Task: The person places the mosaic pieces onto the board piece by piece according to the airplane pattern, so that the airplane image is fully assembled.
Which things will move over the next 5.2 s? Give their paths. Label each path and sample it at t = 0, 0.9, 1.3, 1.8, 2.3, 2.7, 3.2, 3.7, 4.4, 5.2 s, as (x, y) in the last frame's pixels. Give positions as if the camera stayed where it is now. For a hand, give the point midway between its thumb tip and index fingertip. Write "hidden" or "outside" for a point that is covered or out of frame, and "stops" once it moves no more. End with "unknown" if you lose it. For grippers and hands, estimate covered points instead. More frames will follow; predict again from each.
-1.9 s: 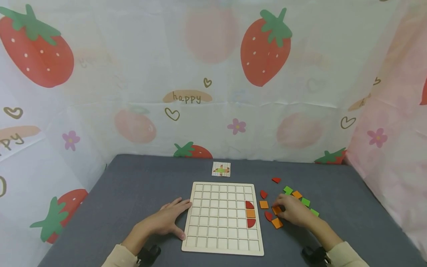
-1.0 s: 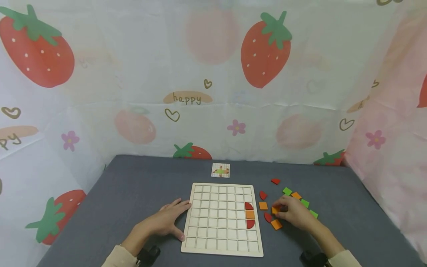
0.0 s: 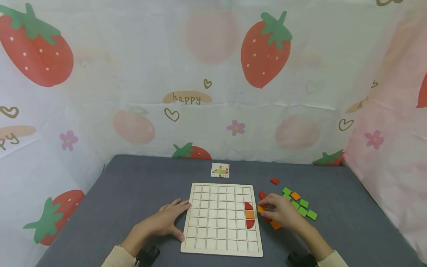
orange square tile: (261, 209) (249, 212) (244, 213) (241, 214) stops
right hand: (253, 204) (242, 208) (238, 209) (234, 209) (234, 210) (234, 210) (237, 207) (249, 203) (263, 215) (266, 222)

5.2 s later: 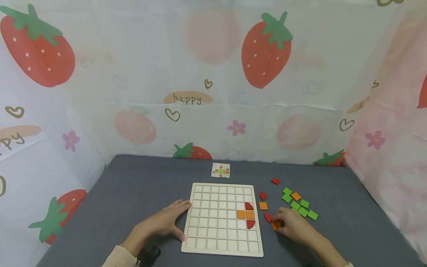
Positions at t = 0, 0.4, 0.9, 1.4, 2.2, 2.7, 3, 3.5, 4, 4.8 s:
orange square tile: (276, 225) (276, 225) (276, 224) (274, 221) (256, 216) (246, 219) (243, 222) stops
right hand: (267, 222) (268, 221) (267, 221) (264, 218) (247, 213) (238, 217) (235, 218) (234, 218) (234, 218) (245, 212)

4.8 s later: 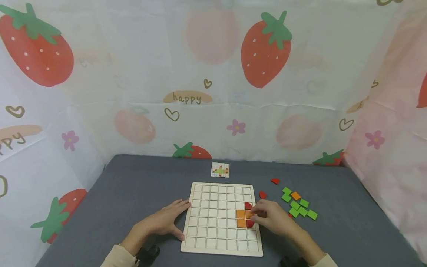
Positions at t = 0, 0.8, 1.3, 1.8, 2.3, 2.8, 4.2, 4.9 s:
green square tile: (312, 214) (312, 214) (312, 214) (312, 214) (312, 215) (312, 214) (293, 203) (275, 201)
right hand: (245, 212) (269, 201) (284, 200) (295, 204) (298, 207) (299, 208) (282, 198) (265, 197)

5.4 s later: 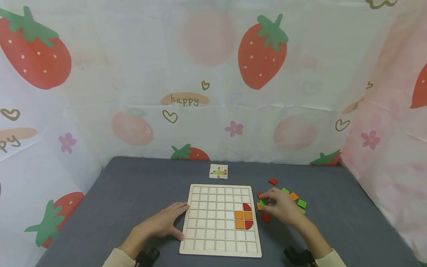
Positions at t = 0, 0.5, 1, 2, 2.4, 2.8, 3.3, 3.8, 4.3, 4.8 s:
green square tile: (262, 202) (251, 204) (236, 208) (230, 213) stops
right hand: (254, 199) (243, 200) (228, 205) (222, 209) (225, 207) (238, 201) (255, 197) (271, 193) (283, 194) (289, 198)

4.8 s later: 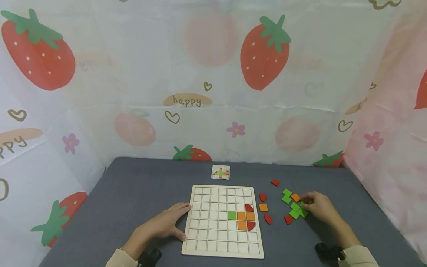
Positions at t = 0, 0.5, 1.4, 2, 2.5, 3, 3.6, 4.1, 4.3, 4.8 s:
green square tile: (304, 204) (304, 204) (297, 204) (286, 202) (276, 203) (264, 206) (251, 212) (238, 218) (235, 221) (233, 224)
right hand: (292, 199) (294, 199) (286, 198) (277, 198) (267, 197) (256, 201) (242, 208) (231, 215) (228, 218) (225, 219)

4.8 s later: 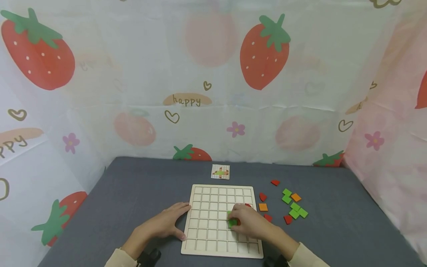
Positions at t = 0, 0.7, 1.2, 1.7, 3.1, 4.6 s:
right hand: (225, 219) (224, 220) (230, 215) (246, 208) (286, 201) (292, 207)

